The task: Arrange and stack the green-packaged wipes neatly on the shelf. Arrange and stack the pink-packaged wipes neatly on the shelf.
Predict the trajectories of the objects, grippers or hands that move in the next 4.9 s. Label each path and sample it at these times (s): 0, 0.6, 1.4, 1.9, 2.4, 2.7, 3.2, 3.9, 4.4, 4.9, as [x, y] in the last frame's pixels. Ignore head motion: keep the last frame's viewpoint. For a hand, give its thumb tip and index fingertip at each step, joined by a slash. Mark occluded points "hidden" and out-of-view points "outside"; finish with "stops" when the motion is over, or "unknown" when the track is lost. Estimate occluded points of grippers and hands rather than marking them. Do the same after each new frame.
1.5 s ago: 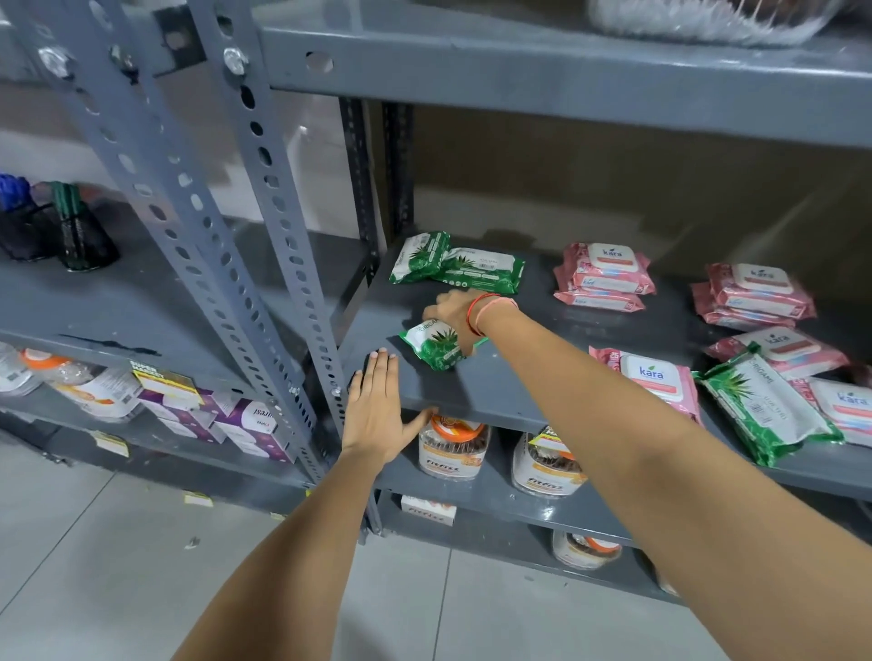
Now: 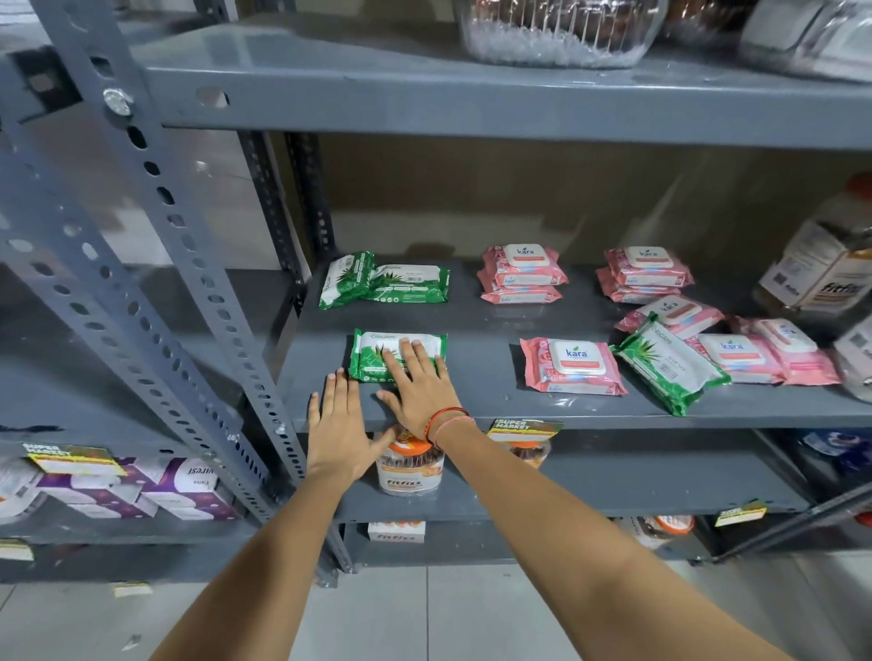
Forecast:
green wipes pack: [670, 364] [670, 364] [658, 348] [574, 300] [408, 327] [399, 333] [394, 338] stops
left hand: [395, 422]/[346, 372] [405, 422]/[347, 376] [405, 423]/[348, 380] [408, 422]/[348, 377] [405, 421]/[346, 375] [404, 421]/[346, 374] [405, 419]/[346, 374] [405, 420]/[346, 376] [440, 433]/[390, 389] [522, 408]/[495, 372]
right hand: [380, 387]/[387, 345] [495, 344]/[505, 313] [644, 376]/[684, 333] [552, 311]/[582, 309] [406, 352]/[432, 307] [390, 349]/[421, 303] [400, 362]/[387, 317] [384, 369]/[381, 326] [435, 355]/[445, 305] [560, 396]/[549, 332]

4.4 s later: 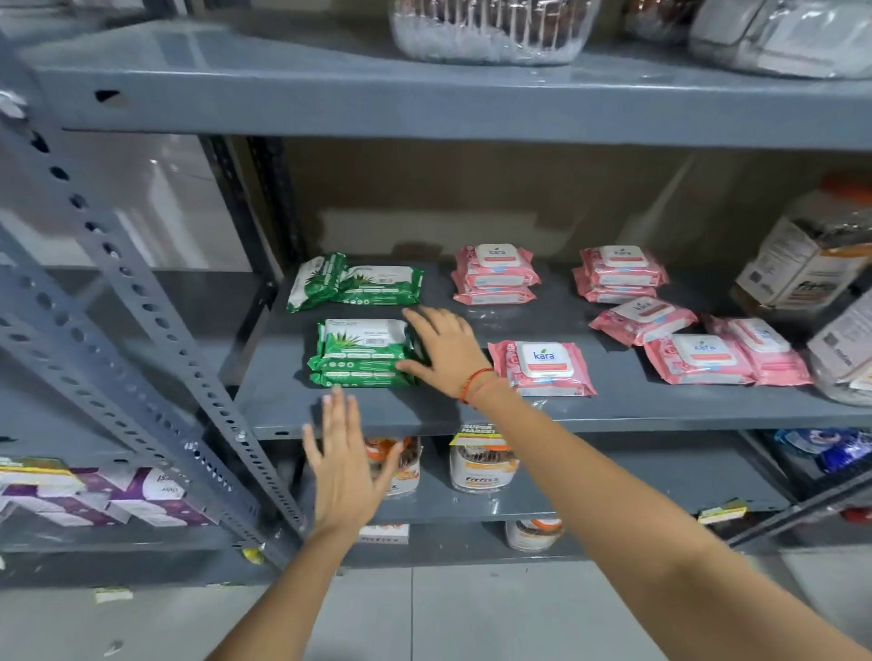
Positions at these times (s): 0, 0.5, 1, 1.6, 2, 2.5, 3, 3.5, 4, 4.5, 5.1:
pink wipes pack: [542, 368] [533, 369] [511, 360] [489, 380] stops
pink wipes pack: [643, 319] [643, 319] [643, 319] [633, 318] [633, 320] [600, 316] [509, 333] [512, 338] stops
pink wipes pack: [700, 358] [700, 358] [700, 358] [700, 358] [700, 358] [700, 358] [700, 358] [700, 358] [700, 358] [700, 358] [714, 371]
left hand: [400, 439]/[351, 395] [483, 414]/[462, 376] [480, 416]/[456, 389] [479, 418]/[454, 390] [478, 418]/[454, 387] [480, 415]/[454, 386] [480, 414]/[453, 389] [481, 414]/[454, 388] [482, 414]/[454, 391] [483, 414]/[459, 389] [611, 435]/[608, 395]
right hand: [398, 359]/[409, 308] [527, 399]/[519, 334] [509, 385]/[499, 325] [596, 333]/[630, 287] [618, 346]/[637, 300] [582, 330]/[613, 301] [495, 360]/[516, 305] [515, 361]/[505, 311] [490, 354]/[511, 310] [490, 347]/[516, 309] [657, 386]/[655, 315]

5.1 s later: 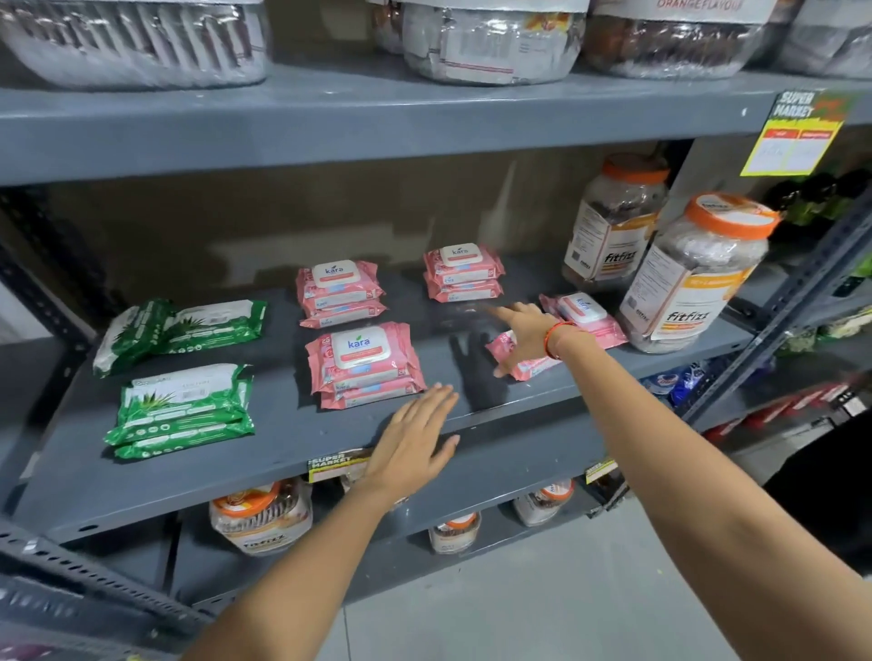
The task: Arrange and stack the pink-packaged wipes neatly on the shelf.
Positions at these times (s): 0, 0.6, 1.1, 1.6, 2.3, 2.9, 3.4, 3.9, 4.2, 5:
pink wipes pack: [585, 318] [585, 318] [588, 313] [571, 317] [516, 327] [508, 330] [515, 332] [517, 328] [510, 327] [520, 322]
left hand: [455, 434]/[451, 395] [461, 418]/[452, 385] [462, 425]/[448, 394] [464, 424]/[450, 390] [458, 431]/[452, 398] [461, 433]/[453, 398] [463, 435]/[453, 398] [465, 436]/[455, 396] [467, 431]/[460, 390] [509, 360]/[499, 334]
right hand: [496, 375]/[488, 308] [523, 367]/[491, 320] [514, 324]/[532, 296] [556, 320]/[593, 305] [502, 329]/[534, 304] [530, 351]/[500, 304] [482, 379]/[490, 317] [484, 369]/[495, 315] [490, 359]/[512, 304] [537, 343]/[550, 307]

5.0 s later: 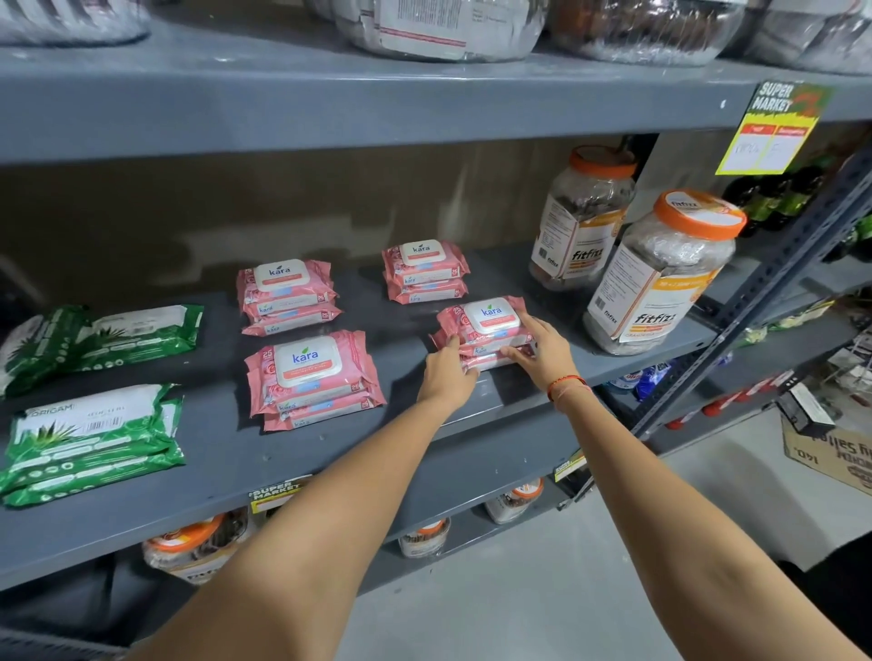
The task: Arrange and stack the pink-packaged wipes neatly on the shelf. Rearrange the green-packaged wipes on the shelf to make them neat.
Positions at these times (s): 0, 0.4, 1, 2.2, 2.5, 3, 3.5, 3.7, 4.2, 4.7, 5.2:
green wipes pack: [94, 481] [94, 481] [94, 481] [91, 476] [94, 474] [41, 486] stops
green wipes pack: [40, 349] [40, 349] [40, 349] [40, 349] [40, 349] [27, 352] [41, 357] [29, 360] [117, 309] [125, 332] [127, 331]
pink wipes pack: [323, 412] [323, 412] [318, 409] [304, 414] stops
pink wipes pack: [311, 369] [311, 369] [313, 367] [268, 364] stops
left hand: [473, 368]/[463, 340] [379, 375]/[359, 332] [298, 417]/[279, 370] [96, 481]/[14, 434] [104, 479]/[24, 428] [63, 509]/outside [75, 510]/[16, 484] [74, 510]/[22, 485] [72, 511]/[35, 507] stops
right hand: [503, 348]/[516, 310] [430, 363]/[469, 318] [346, 405]/[334, 350] [144, 469]/[131, 397] [137, 475]/[142, 398] outside [37, 391]/[10, 326] [21, 394]/[3, 326] [63, 343]/[130, 282] [95, 371]/[83, 321] [60, 357]/[102, 313]

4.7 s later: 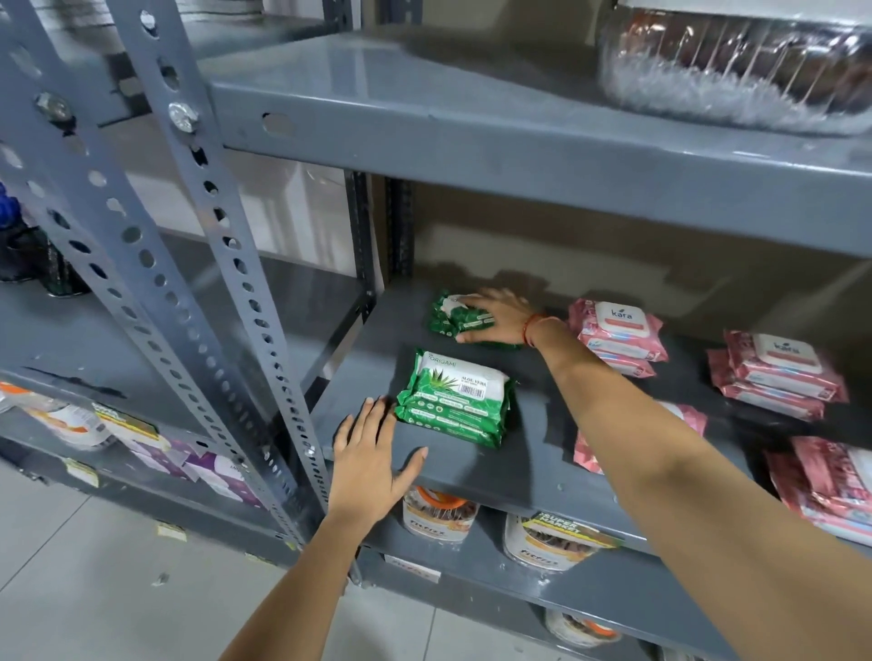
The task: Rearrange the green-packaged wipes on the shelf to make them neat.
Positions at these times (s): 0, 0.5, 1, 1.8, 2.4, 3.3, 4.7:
left hand: [420, 442]/[388, 420] [419, 442]/[386, 424] [419, 442]/[387, 427] [418, 450]/[384, 425] [429, 474]/[386, 426] [554, 518]/[535, 467] [759, 584]/[740, 544]
right hand: [458, 339]/[458, 296] [440, 318]/[468, 293] [443, 327]/[459, 287] [448, 311]/[466, 280] [419, 426]/[442, 374] [589, 463]/[640, 411] [813, 518]/[860, 464]

